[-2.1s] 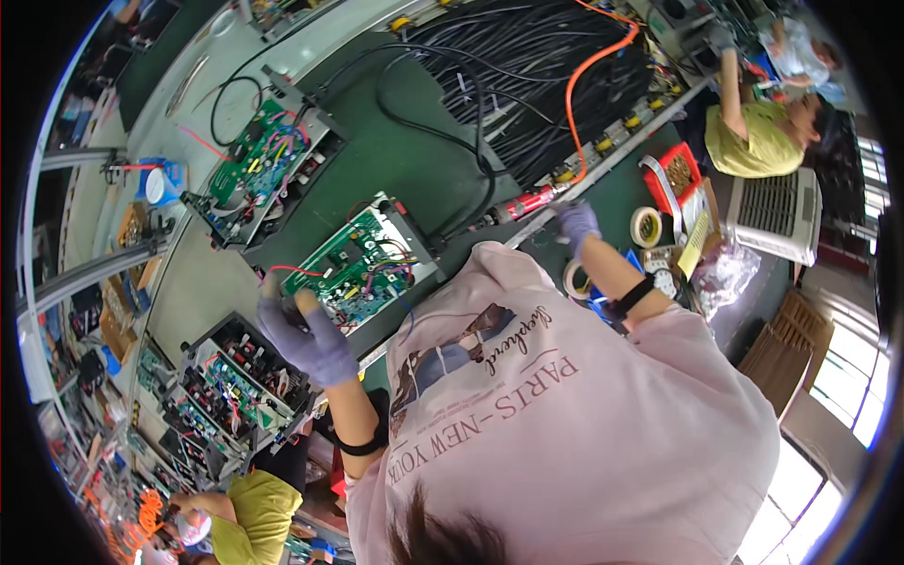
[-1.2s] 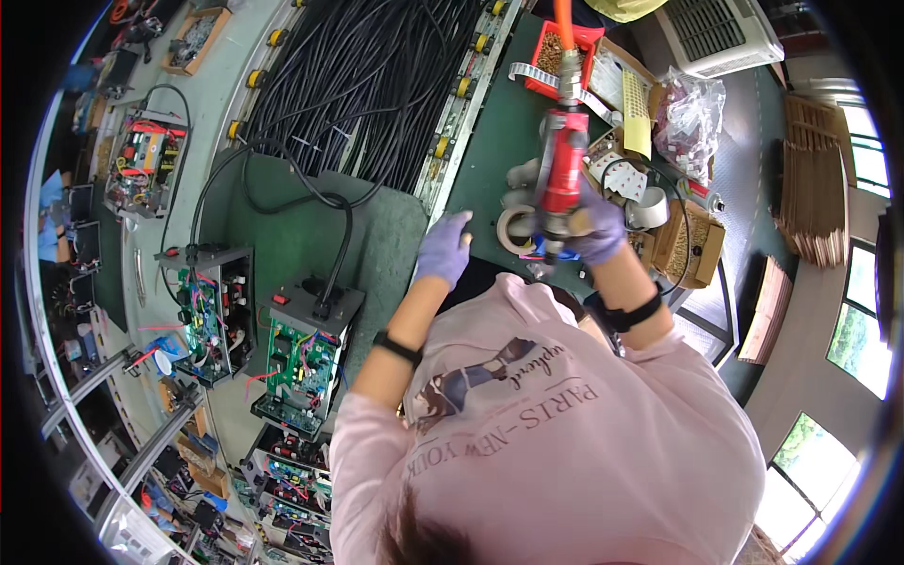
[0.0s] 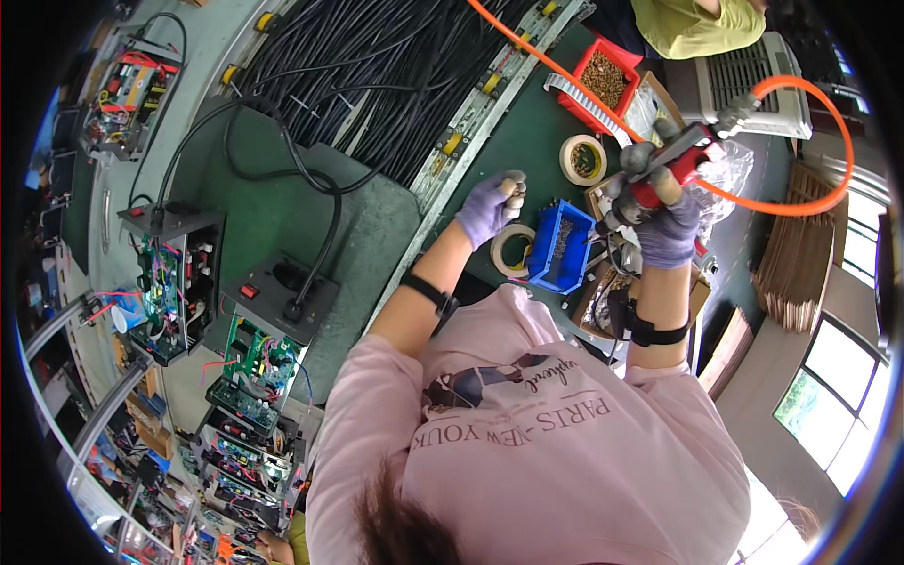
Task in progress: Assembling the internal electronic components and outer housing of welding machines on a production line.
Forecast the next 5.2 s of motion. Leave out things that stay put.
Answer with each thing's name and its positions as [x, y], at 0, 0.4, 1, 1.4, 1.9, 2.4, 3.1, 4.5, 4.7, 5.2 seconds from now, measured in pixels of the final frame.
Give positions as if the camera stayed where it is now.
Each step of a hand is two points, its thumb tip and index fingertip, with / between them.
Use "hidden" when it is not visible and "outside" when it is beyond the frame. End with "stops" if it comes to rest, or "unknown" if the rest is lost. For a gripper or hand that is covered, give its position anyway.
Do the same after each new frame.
red pneumatic screwdriver: [667, 172] [517, 205] [220, 413] [223, 420] [239, 435] [245, 430] [233, 363] [181, 333] [180, 337] [194, 388]
left hand: [514, 188]/[521, 184] [331, 319]/[344, 316] [315, 397]/[316, 372] [291, 409]/[303, 383] [291, 420]/[295, 393] [303, 422]/[304, 389] [323, 354]/[316, 340] [258, 334]/[254, 328] [254, 312]/[250, 306] [254, 323]/[261, 320]
right hand: [661, 177]/[656, 129] [534, 209]/[512, 138] [200, 437]/[190, 401] [189, 429]/[182, 410] [213, 438]/[200, 433] [216, 435]/[207, 424] [185, 359]/[173, 357] [140, 325]/[137, 319] [143, 331]/[139, 322] [185, 396]/[169, 372]

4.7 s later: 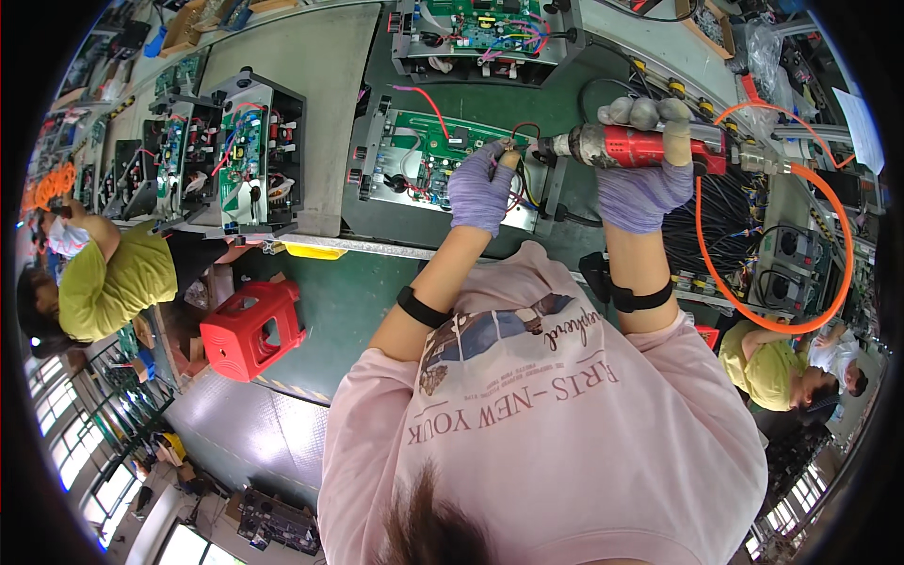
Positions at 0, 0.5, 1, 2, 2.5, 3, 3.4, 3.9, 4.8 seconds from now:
red pneumatic screwdriver: [638, 147] [614, 165] [591, 188] [601, 166] [554, 134] [531, 133] [514, 98] [505, 91] [643, 226]
left hand: [515, 154]/[504, 143] [510, 157]/[502, 161] [505, 166]/[499, 165] [507, 160]/[507, 154] [488, 160]/[472, 159] [484, 162]/[468, 160] [481, 159]/[467, 158] [479, 156]/[468, 153] [494, 212]/[501, 207]
right hand: [679, 130]/[671, 114] [634, 168]/[631, 136] [583, 194]/[587, 154] [601, 158]/[606, 133] [517, 113]/[537, 91] [491, 116]/[509, 94] [461, 100]/[475, 85] [455, 99]/[469, 81] [643, 203]/[642, 180]

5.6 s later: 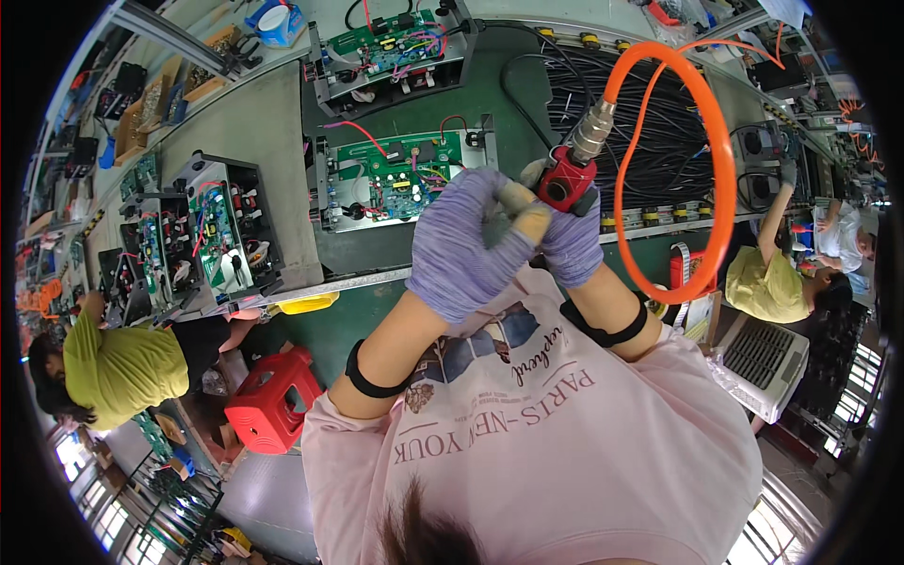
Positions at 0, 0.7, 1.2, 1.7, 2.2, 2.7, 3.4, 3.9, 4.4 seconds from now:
red pneumatic screwdriver: [565, 184] [573, 198] [579, 195] [574, 194] [607, 174] [566, 171] [582, 175] [608, 174] [578, 166]
left hand: [531, 211]/[511, 203] [574, 221]/[556, 196] [579, 224]/[558, 193] [578, 225]/[556, 195] [447, 221]/[459, 222] [433, 215]/[464, 223] [449, 209]/[474, 221] [441, 191]/[433, 177] [436, 203]/[429, 197]
right hand: [512, 191]/[526, 172] [550, 196]/[545, 178] [536, 201]/[538, 177] [548, 194]/[545, 175] [610, 147]/[616, 135] [569, 145]/[572, 129] [596, 150]/[596, 141] [626, 149]/[626, 140] [591, 139]/[595, 130]

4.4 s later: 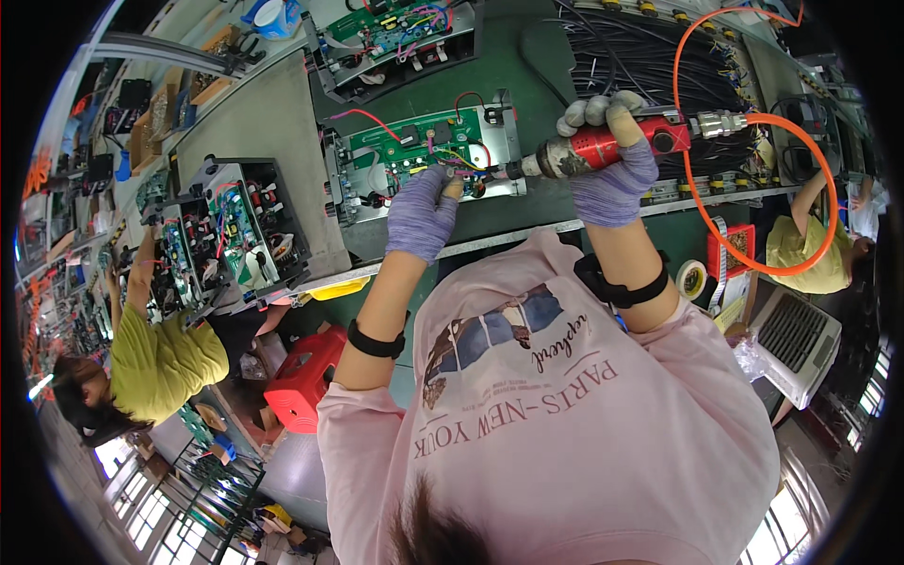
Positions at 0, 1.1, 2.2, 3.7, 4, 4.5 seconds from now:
red pneumatic screwdriver: [605, 148] [573, 136] [554, 135] [527, 139] [532, 160] [531, 171]
left hand: [458, 186]/[450, 180] [447, 174]/[449, 169] [431, 196]/[448, 182] [436, 194]/[448, 182] [449, 182]/[448, 169] [460, 169]/[461, 163]
right hand: [617, 118]/[622, 107] [587, 105]/[587, 104] [557, 99]/[561, 98] [511, 116]/[518, 101] [492, 158]/[508, 129] [486, 175]/[500, 147]

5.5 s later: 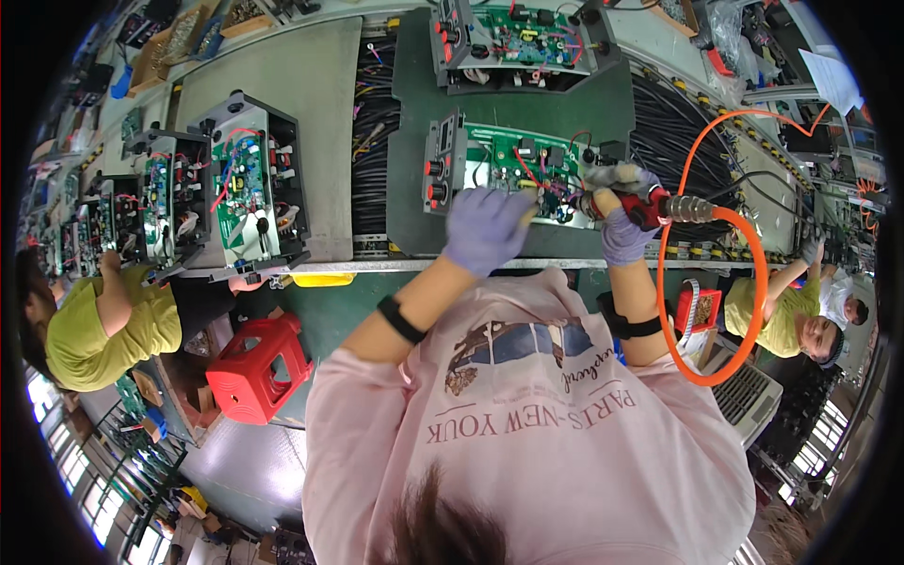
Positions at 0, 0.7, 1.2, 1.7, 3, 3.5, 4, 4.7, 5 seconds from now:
red pneumatic screwdriver: [631, 208] [653, 263] [628, 304] [557, 257] [463, 244] [467, 242] [472, 241] stops
open welding machine with green circuit board: [520, 175] [577, 190] [748, 219] stops
open welding machine with green circuit board: [520, 45] [573, 50] [670, 86] [670, 86] [726, 113] [751, 137] [742, 138] stops
dark green pallet board: [516, 113] [558, 123] [724, 179] stops
left hand: [524, 214]/[519, 195] [533, 235]/[509, 187] [588, 261]/[584, 247] [534, 288]/[540, 261] [449, 260]/[435, 242] [456, 260]/[436, 242] stops
right hand: [599, 192]/[614, 179] [652, 247]/[665, 236] [643, 280]/[642, 280] [569, 261]/[561, 256] [718, 146]/[715, 151] [745, 161]/[744, 173] [683, 146]/[695, 155] [648, 141]/[657, 146] [558, 197]/[557, 189]

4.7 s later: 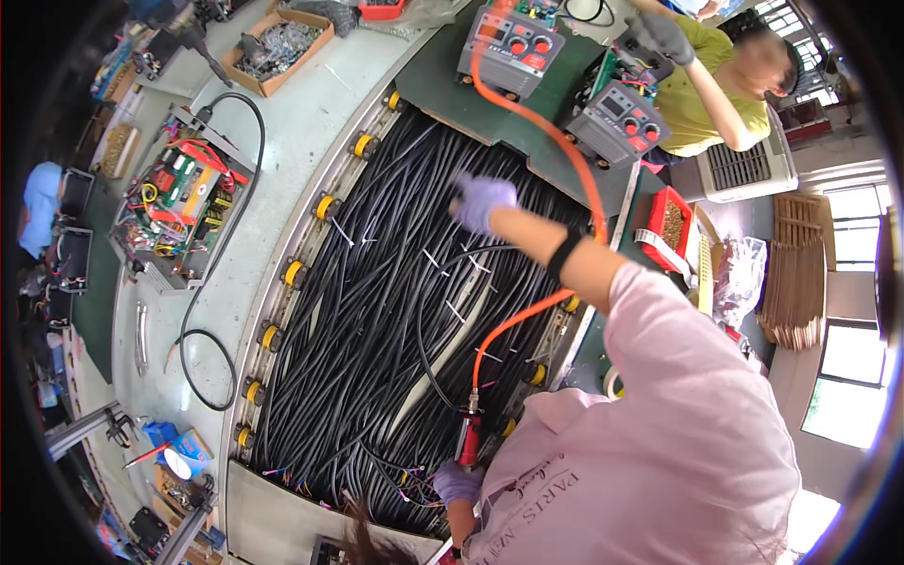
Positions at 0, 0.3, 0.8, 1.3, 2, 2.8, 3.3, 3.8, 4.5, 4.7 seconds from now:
red pneumatic screwdriver: [469, 442] [466, 446] [459, 454] [457, 489] [459, 491] [455, 478] [434, 502] outside [569, 550] [585, 540]
open welding machine with green circuit board: [511, 49] [511, 49] [511, 49] [506, 32] [541, 35] [554, 47] stops
left hand: [479, 467]/[458, 468] [479, 469]/[455, 469] [465, 476]/[452, 474] [447, 484]/[440, 483] [447, 496]/[441, 495] [444, 482]/[438, 480] [484, 523]/[462, 503] outside [374, 545]/[377, 531] [394, 542]/[397, 528]
right hand: [457, 208]/[468, 187] [475, 385]/[465, 365] [525, 195]/[527, 190] [501, 77]/[527, 79] [481, 101]/[504, 84] [482, 235]/[482, 231] [494, 520]/[471, 486] outside [554, 559]/[552, 538] [568, 553]/[569, 530]

